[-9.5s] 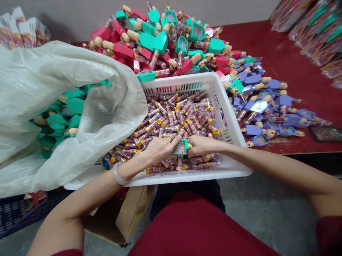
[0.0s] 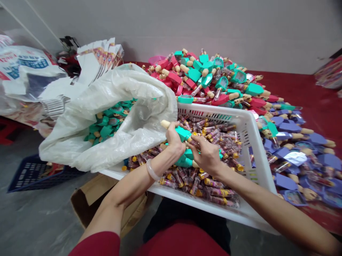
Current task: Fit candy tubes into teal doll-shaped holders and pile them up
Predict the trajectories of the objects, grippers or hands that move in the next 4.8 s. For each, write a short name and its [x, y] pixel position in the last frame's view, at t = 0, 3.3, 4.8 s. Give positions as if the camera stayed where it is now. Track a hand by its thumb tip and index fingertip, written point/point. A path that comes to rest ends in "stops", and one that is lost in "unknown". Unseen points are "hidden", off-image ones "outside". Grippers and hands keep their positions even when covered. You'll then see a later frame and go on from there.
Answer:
left hand: [178, 122]/[180, 126] [177, 115]/[175, 112] [188, 132]/[188, 127]

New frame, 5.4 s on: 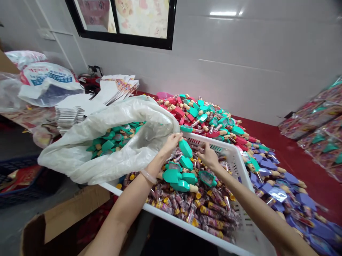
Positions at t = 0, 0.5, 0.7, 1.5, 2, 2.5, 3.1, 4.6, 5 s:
teal doll-shaped holder: [185, 148] [186, 156] [187, 158] [186, 156] [191, 156] [245, 131] stops
teal doll-shaped holder: hidden hidden hidden hidden hidden [189, 179] [195, 161] hidden [199, 177]
left hand: [184, 136]/[184, 139] [180, 140]/[178, 146] [182, 142]/[179, 146] [183, 141]/[180, 145] [190, 140]/[187, 144] [192, 183]/[192, 176] [203, 165]/[199, 164] unknown
right hand: [199, 153]/[200, 151] [196, 169]/[196, 162] [196, 171]/[196, 162] [195, 166]/[196, 174] [198, 162]/[201, 169] [206, 155]/[203, 154] [205, 167]/[204, 162] [205, 178]/[205, 178] [204, 181]/[205, 180]

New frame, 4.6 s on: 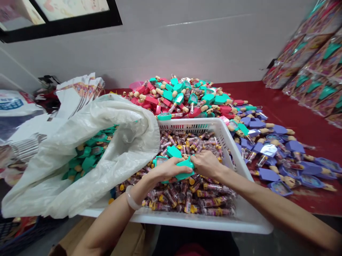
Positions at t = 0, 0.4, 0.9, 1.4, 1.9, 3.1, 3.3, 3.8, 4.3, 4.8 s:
teal doll-shaped holder: hidden [186, 166] [184, 167] [184, 144] hidden hidden hidden hidden hidden hidden
teal doll-shaped holder: [174, 152] [174, 152] [174, 152] [174, 152] [171, 155] [174, 150] [174, 151] [174, 150] [176, 151] [181, 152]
right hand: [193, 164]/[194, 163] [193, 166]/[195, 164] [191, 157]/[191, 157] [189, 149]/[194, 149] [192, 145]/[189, 145] [181, 159]/[184, 154] [182, 158]/[184, 157] [179, 158]/[182, 159] [183, 160]/[185, 159] [179, 165]/[186, 168]

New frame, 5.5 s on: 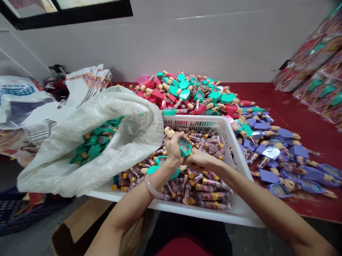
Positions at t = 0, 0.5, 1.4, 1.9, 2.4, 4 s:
teal doll-shaped holder: [184, 146] [181, 143] [215, 111] [240, 87] stops
teal doll-shaped holder: hidden hidden [176, 159] hidden hidden [177, 146]
candy tube with yellow cap: [191, 156] [190, 153] [218, 108] [232, 86] stops
candy tube with yellow cap: hidden hidden hidden hidden [183, 146] [188, 153]
left hand: [183, 133]/[183, 139] [176, 130]/[177, 134] [183, 148]/[177, 148] unknown
right hand: [184, 165]/[192, 162] [177, 160]/[189, 166] [191, 138]/[193, 135] [194, 138]/[192, 138] [181, 148]/[182, 142] [179, 153]/[185, 158]

